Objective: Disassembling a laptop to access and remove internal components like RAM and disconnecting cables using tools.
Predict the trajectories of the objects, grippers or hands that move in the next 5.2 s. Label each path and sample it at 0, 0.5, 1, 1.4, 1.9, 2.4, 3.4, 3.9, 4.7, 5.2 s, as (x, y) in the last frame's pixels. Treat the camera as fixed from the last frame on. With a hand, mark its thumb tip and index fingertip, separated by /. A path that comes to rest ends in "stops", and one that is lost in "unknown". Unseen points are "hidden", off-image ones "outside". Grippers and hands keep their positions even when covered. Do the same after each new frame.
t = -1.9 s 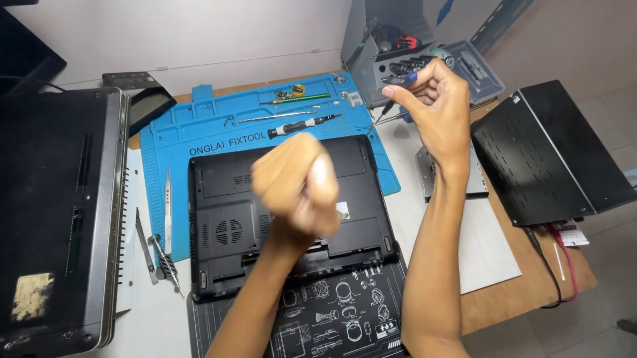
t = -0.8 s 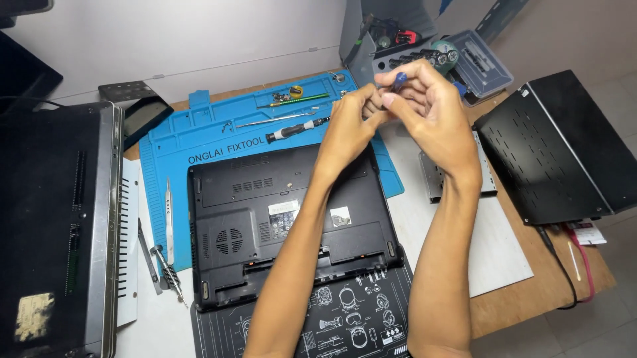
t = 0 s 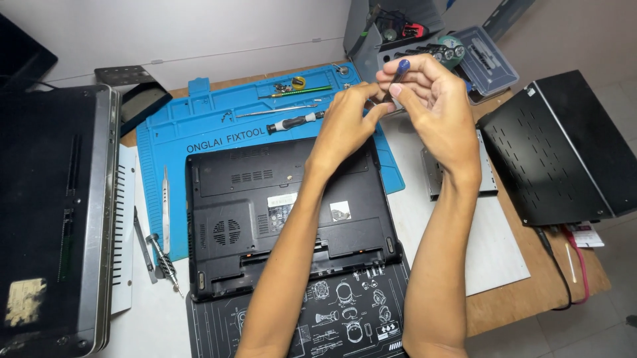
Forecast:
black screwdriver with blue cap: (389, 92) (393, 86) (384, 97) (400, 86) (398, 94) (428, 96) (407, 152) (392, 170) (382, 183) (382, 183)
left hand: (393, 105)/(385, 111) (392, 106)/(381, 113) (394, 103)/(375, 114) (343, 127)/(357, 133) (294, 129)/(307, 137) (204, 120)/(215, 131) unknown
right hand: (391, 85)/(386, 70) (381, 87)/(384, 75) (384, 87)/(382, 75) (423, 60)/(424, 44) (431, 58)/(429, 44) (441, 58)/(443, 47) (402, 121)/(406, 118) (385, 150)/(394, 143) (387, 115)/(396, 116) (303, 104)/(300, 107)

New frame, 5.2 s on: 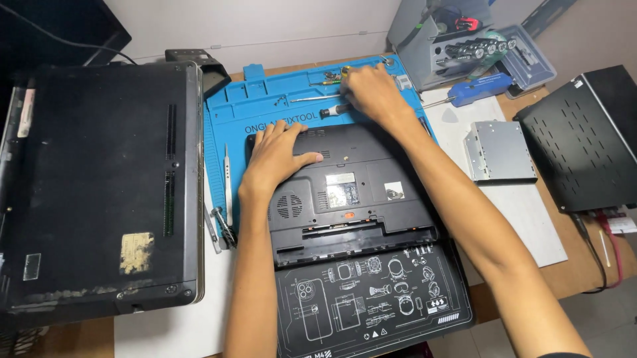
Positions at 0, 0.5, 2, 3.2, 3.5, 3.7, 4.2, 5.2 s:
thin metal pry tool: (326, 97) (375, 79) (351, 173) (346, 173) (351, 155) (366, 165) (406, 178) hidden
long black laptop cover panel: (336, 145) (336, 145) (336, 145) (339, 147) (341, 137) (342, 126) (377, 147) (523, 166)
left hand: (321, 157)/(305, 129) (322, 156)/(307, 128) (329, 169)/(328, 134) (332, 168)/(330, 133) (317, 153)/(328, 129) (308, 137)/(326, 127) (342, 153)/(350, 147) (389, 168)/(390, 137)
right hand: (352, 92)/(349, 95) (385, 69)/(387, 69) (373, 184)/(356, 174) (360, 197)/(347, 170) (362, 181)/(352, 154) (370, 179)/(362, 163) (380, 185)/(411, 186) (494, 170)/(531, 173)

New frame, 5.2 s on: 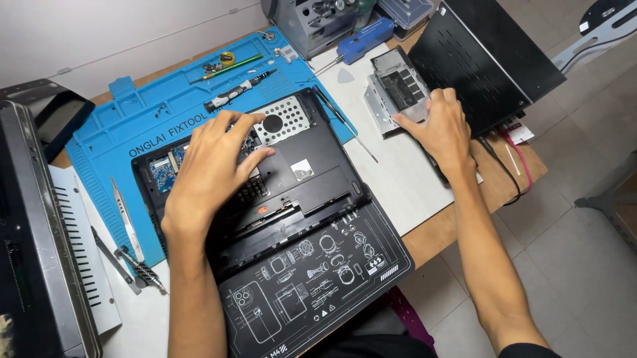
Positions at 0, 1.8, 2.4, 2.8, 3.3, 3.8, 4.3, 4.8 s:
black screwdriver with blue cap: (344, 123) (344, 123) (301, 97) (218, 128) (207, 142) (208, 141) (205, 127) (227, 108)
thin metal pry tool: hidden (334, 92) (341, 103) (345, 110) stops
blue RAM stick with white label: (190, 150) (190, 150) (190, 150) (190, 150) (190, 150) (190, 150) (192, 149) (187, 136)
left hand: (272, 153)/(264, 120) outside (165, 163)/(146, 150) (174, 153)/(164, 142) (179, 155)/(173, 140) (181, 155)/(179, 138) (176, 155)/(181, 149) (170, 143)/(171, 141)
right hand: (395, 119)/(428, 111) (338, 105)/(339, 101) (324, 104)/(323, 97) (262, 127)/(236, 125) (250, 139)/(223, 141) (251, 141)/(230, 139) (247, 132)/(224, 121) (266, 117)/(243, 102)

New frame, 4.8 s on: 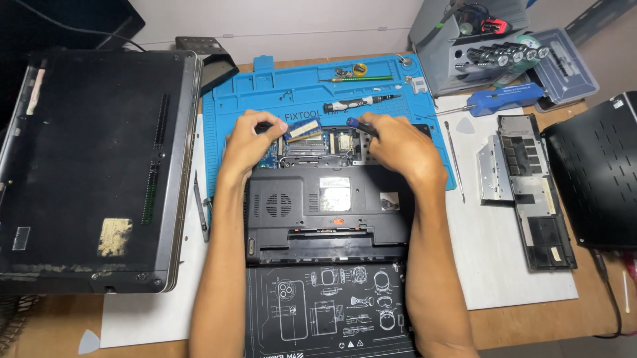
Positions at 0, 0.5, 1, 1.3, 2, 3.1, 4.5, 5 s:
black screwdriver with blue cap: (371, 131) (377, 126) (369, 129) (353, 138) (337, 146) (359, 124) (382, 128) (375, 131)
blue RAM stick with white label: (304, 129) (293, 77) (298, 78) (298, 80) (298, 80) (298, 80) hidden hidden
black RAM stick with white label: (307, 143) (307, 143) (307, 143) (307, 143) (307, 143) (306, 139) (297, 78) (297, 78)
left hand: (283, 128)/(285, 126) (270, 70)/(280, 73) (286, 71)/(276, 84) (290, 107)/(282, 104) (287, 141)/(288, 129) (289, 130)/(292, 131) (309, 114)/(305, 103) (296, 131)/(297, 131)
right hand: (381, 142)/(364, 119) (399, 142)/(363, 113) (391, 142)/(359, 116) (371, 145)/(346, 127) (349, 150)/(329, 148) (372, 134)/(354, 116) (377, 133)/(370, 115) (359, 136)/(362, 130)

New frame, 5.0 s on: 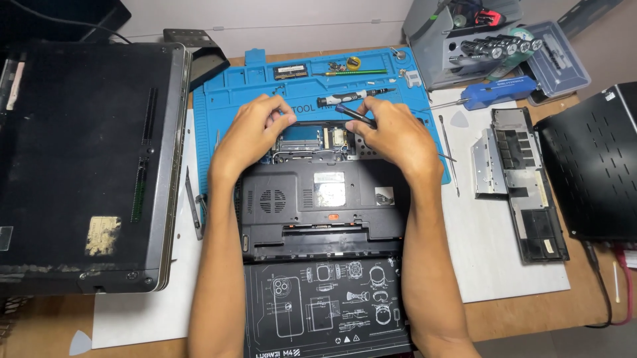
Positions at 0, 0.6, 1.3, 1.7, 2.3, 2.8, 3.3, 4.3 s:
black screwdriver with blue cap: (371, 122) (364, 109) (376, 166) (372, 167) (435, 146) (450, 161) hidden hidden
silver tweezers: hidden (215, 172) (215, 172) hidden hidden hidden (335, 118) (377, 138)
left hand: (291, 123)/(292, 123) (314, 123)/(315, 128) (293, 121)/(306, 121) (229, 138)/(222, 104) (227, 150)/(215, 107) (231, 130)/(231, 96) (328, 119)/(327, 97) (330, 132)/(328, 120)
right hand: (355, 127)/(357, 122) (365, 114)/(362, 110) (362, 152)/(366, 138) (345, 144)/(365, 136) (412, 116)/(415, 108) (434, 135)/(432, 136) (342, 144)/(342, 120) (383, 140)/(376, 134)

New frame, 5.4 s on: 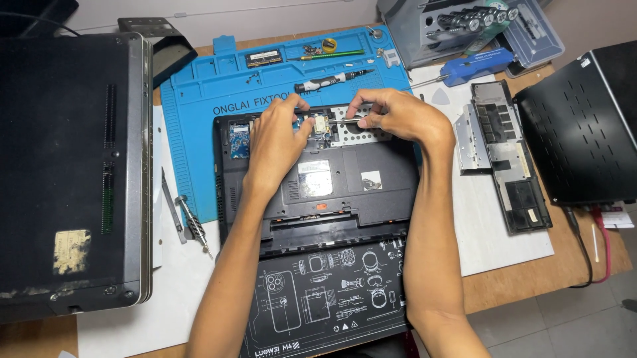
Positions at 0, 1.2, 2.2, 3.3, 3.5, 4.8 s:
left hand: (311, 123)/(308, 110) (312, 130)/(316, 127) (302, 131)/(317, 126) (288, 126)/(307, 119) (288, 126)/(307, 118) (322, 144)/(319, 141)
right hand: (360, 126)/(351, 118) (372, 118)/(370, 118) (361, 118)/(366, 120) (360, 120)/(365, 123) (359, 122)/(365, 124) (352, 132)/(359, 127)

